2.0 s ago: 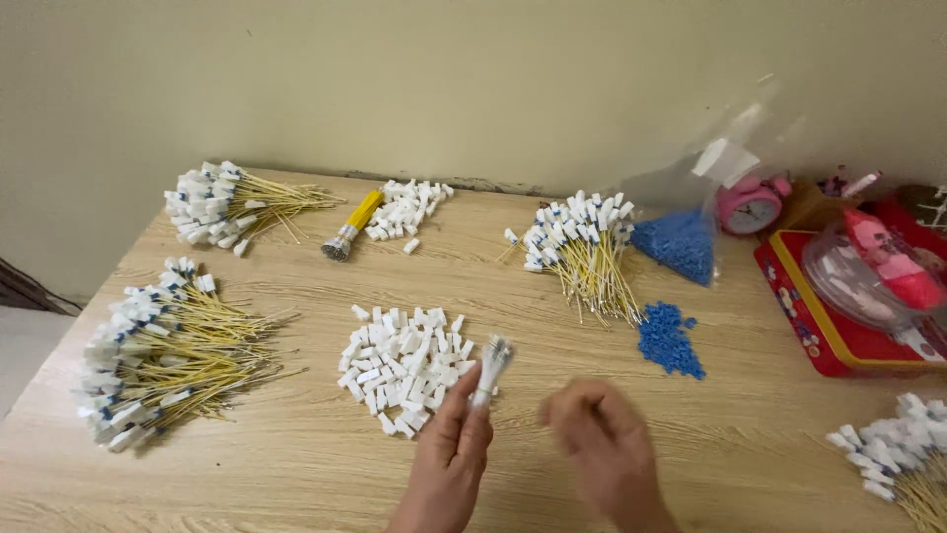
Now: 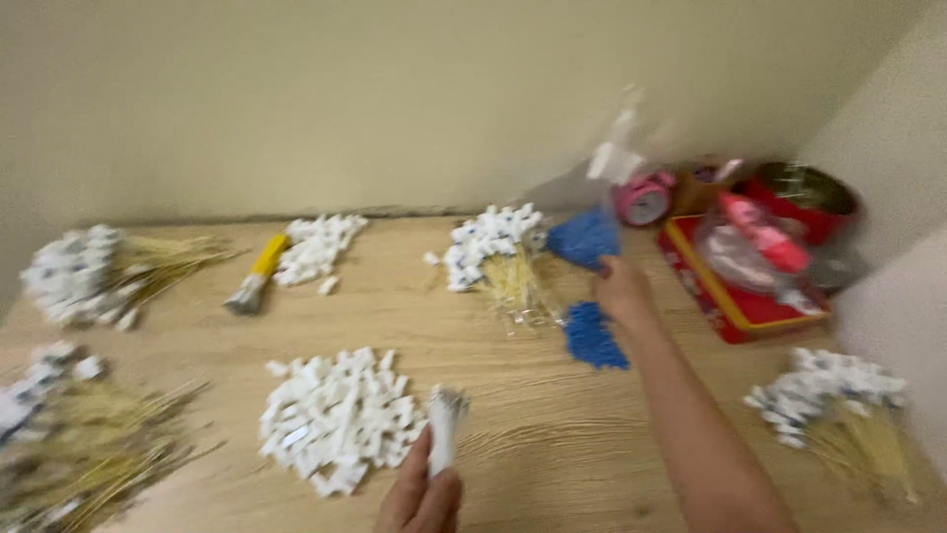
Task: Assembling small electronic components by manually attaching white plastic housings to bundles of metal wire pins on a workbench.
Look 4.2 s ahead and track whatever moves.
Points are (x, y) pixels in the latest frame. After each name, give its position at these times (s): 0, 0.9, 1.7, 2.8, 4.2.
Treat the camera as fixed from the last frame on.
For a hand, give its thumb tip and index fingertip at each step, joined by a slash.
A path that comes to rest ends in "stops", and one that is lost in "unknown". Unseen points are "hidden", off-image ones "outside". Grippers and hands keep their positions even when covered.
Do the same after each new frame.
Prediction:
large bundle of white wires: (441, 441) (538, 462) (467, 528) outside (614, 486)
large pile of white plastic housings: (340, 419) (335, 419) (304, 422) (300, 432) (300, 432)
left hand: (448, 486)/(431, 440) (447, 441)/(449, 408) (375, 453)/(380, 429) outside/(461, 498) (387, 495)/(382, 473)
right hand: (596, 276)/(598, 260) (515, 470)/(506, 429) outside/(433, 523) (536, 408)/(530, 408) (596, 486)/(592, 459)

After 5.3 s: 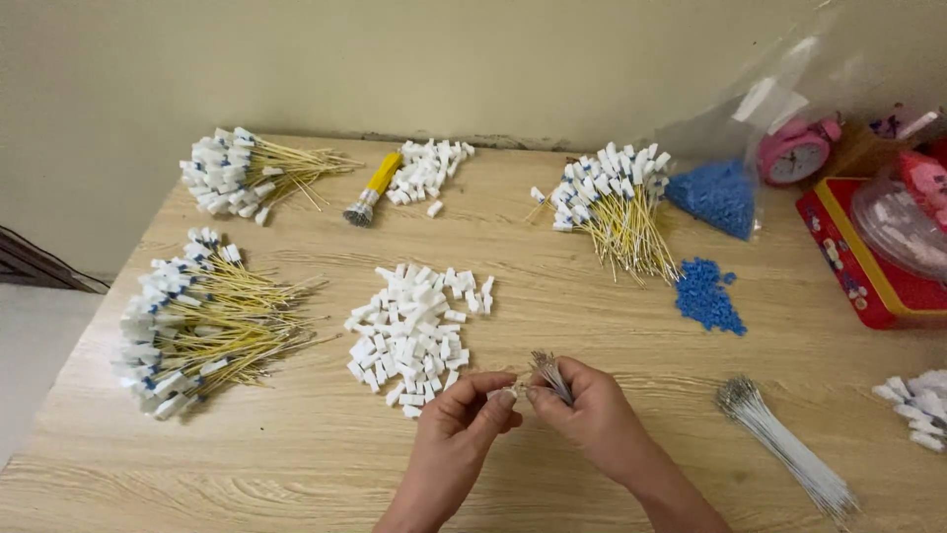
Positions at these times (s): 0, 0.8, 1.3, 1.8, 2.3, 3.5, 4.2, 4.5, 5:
small bunch of metal-tipped wires: (558, 382) (565, 370) (557, 360) (557, 362) (545, 362) (580, 319) (584, 329) (564, 342) (560, 339)
white plastic housing: (507, 392) (510, 368) (515, 369) (518, 364) hidden (503, 353) stops
white plastic housing: hidden hidden hidden hidden hidden hidden (511, 306) (504, 324) (502, 329)
left hand: (506, 395)/(514, 380) (498, 366)/(506, 357) (504, 367)/(512, 359) (504, 359)/(511, 353) (514, 356)/(522, 356) (492, 288)/(485, 288) (513, 317)/(501, 307) (510, 329)/(513, 313) (503, 328)/(506, 321)
right hand: (533, 394)/(534, 396) (540, 376)/(537, 374) (533, 367)/(540, 371) (537, 366)/(541, 364) (535, 369)/(532, 355) (558, 329)/(554, 327) (558, 336)/(555, 333) (537, 351)/(539, 343) (543, 351)/(553, 341)

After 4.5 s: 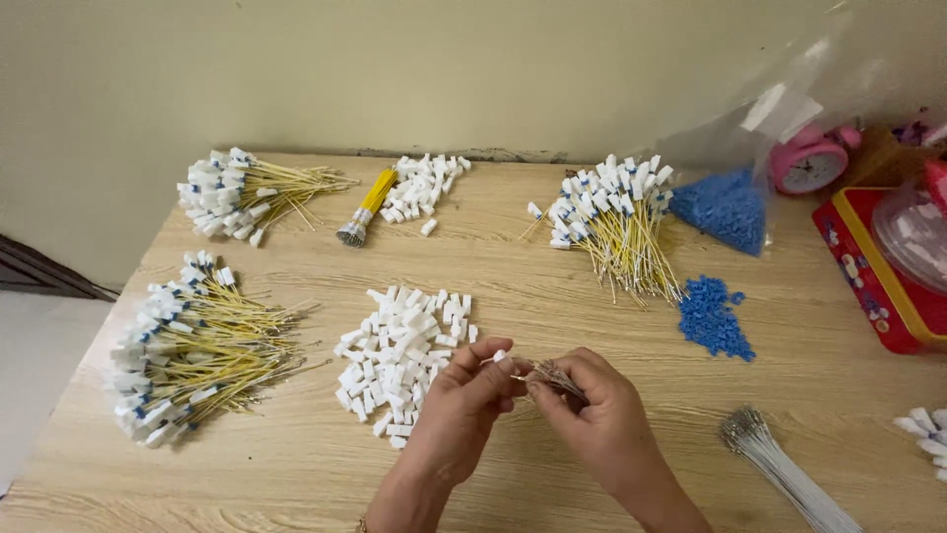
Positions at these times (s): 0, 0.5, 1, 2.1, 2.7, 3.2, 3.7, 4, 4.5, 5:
white plastic housing: (500, 357) (497, 364) (503, 369) (513, 375) stops
left hand: (506, 365)/(510, 346) (498, 365)/(502, 355) (508, 373)/(505, 362) (485, 343)/(472, 321) (468, 348)/(471, 343) (480, 352)/(480, 340) (525, 377)/(531, 379) (527, 378)/(535, 377) (492, 355)/(509, 347) (499, 364)/(510, 357)
right hand: (533, 392)/(536, 383) (540, 392)/(551, 382) (544, 390)/(546, 379) (546, 394)/(552, 391) (545, 383)/(546, 381) (551, 383)/(545, 379) (546, 388)/(543, 384) (548, 388)/(545, 386) (547, 401)/(552, 395) (546, 399)/(563, 398)

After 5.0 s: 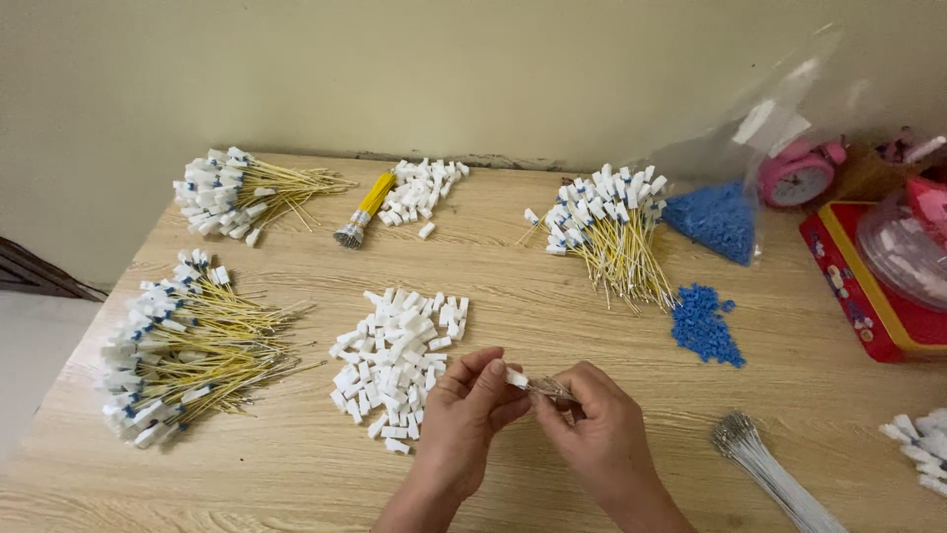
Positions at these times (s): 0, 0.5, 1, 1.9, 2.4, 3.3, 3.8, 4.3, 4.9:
white plastic housing: hidden hidden hidden hidden hidden (518, 380) (523, 387) (527, 388) (516, 407)
left hand: (493, 365)/(503, 358) (500, 368)/(511, 366) (476, 333)/(476, 317) (523, 387)/(525, 377) (520, 384)/(526, 382) (500, 373)/(512, 371) (505, 374)/(518, 375) (519, 376)/(528, 379) (469, 322)/(465, 308)
right hand: (538, 400)/(555, 398) (539, 400)/(547, 392) (544, 401)/(540, 382) (540, 393)/(542, 397) (540, 390)/(538, 391) (546, 398)/(547, 383) (543, 400)/(550, 394) (541, 399)/(552, 404) (562, 385)/(552, 366)

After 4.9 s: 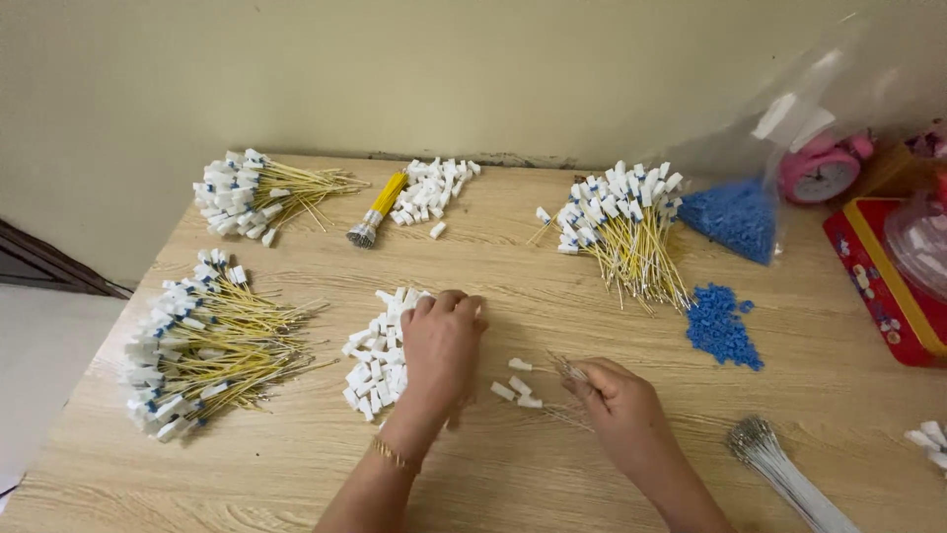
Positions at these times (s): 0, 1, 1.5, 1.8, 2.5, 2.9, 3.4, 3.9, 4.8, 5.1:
small bunch of metal-tipped wires: (573, 375) (597, 377) (593, 390) (588, 395) (583, 390) (584, 388) (576, 383) (585, 366) (602, 386) (600, 390)
left hand: (482, 321)/(477, 307) (525, 369)/(537, 374) (511, 363)/(532, 372) (512, 364)/(533, 373) (531, 368)/(545, 379) (530, 365)/(545, 375) (531, 363)/(545, 375) (490, 309)/(484, 295) (545, 387)/(557, 371) (545, 392)/(553, 385)
right hand: (576, 385)/(566, 366) (569, 386)/(571, 384) (566, 394)/(566, 391) (563, 401)/(564, 409) (564, 397)/(565, 392) (561, 394)/(567, 397) (559, 390)/(559, 389) (578, 378)/(574, 374) (576, 394)/(571, 385) (575, 399)/(571, 394)

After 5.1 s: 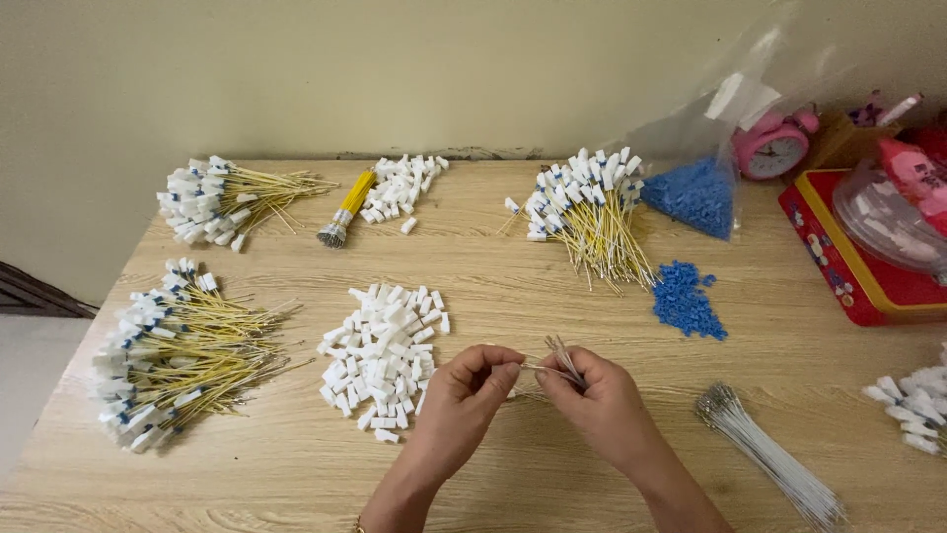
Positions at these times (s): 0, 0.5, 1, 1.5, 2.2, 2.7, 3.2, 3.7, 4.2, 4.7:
small bunch of metal-tipped wires: (568, 366) (574, 376) (578, 393) (572, 387) (557, 379) (553, 378) (558, 365) (567, 372) (571, 377) (570, 383)
left hand: (513, 370)/(522, 364) (522, 387)/(528, 387) (514, 395)/(524, 387) (504, 383)/(514, 376) (514, 378)/(521, 372) (521, 369)/(524, 369) (442, 328)/(441, 322) (504, 379)/(510, 362) (511, 380)/(518, 362) (505, 381)/(509, 359)
right hand: (544, 376)/(541, 372) (545, 391)/(546, 394) (556, 405)/(554, 404) (548, 401)/(554, 407) (538, 392)/(542, 391) (538, 389)/(546, 389) (551, 377)/(544, 350) (541, 378)/(537, 373) (545, 387)/(540, 380) (546, 394)/(551, 389)

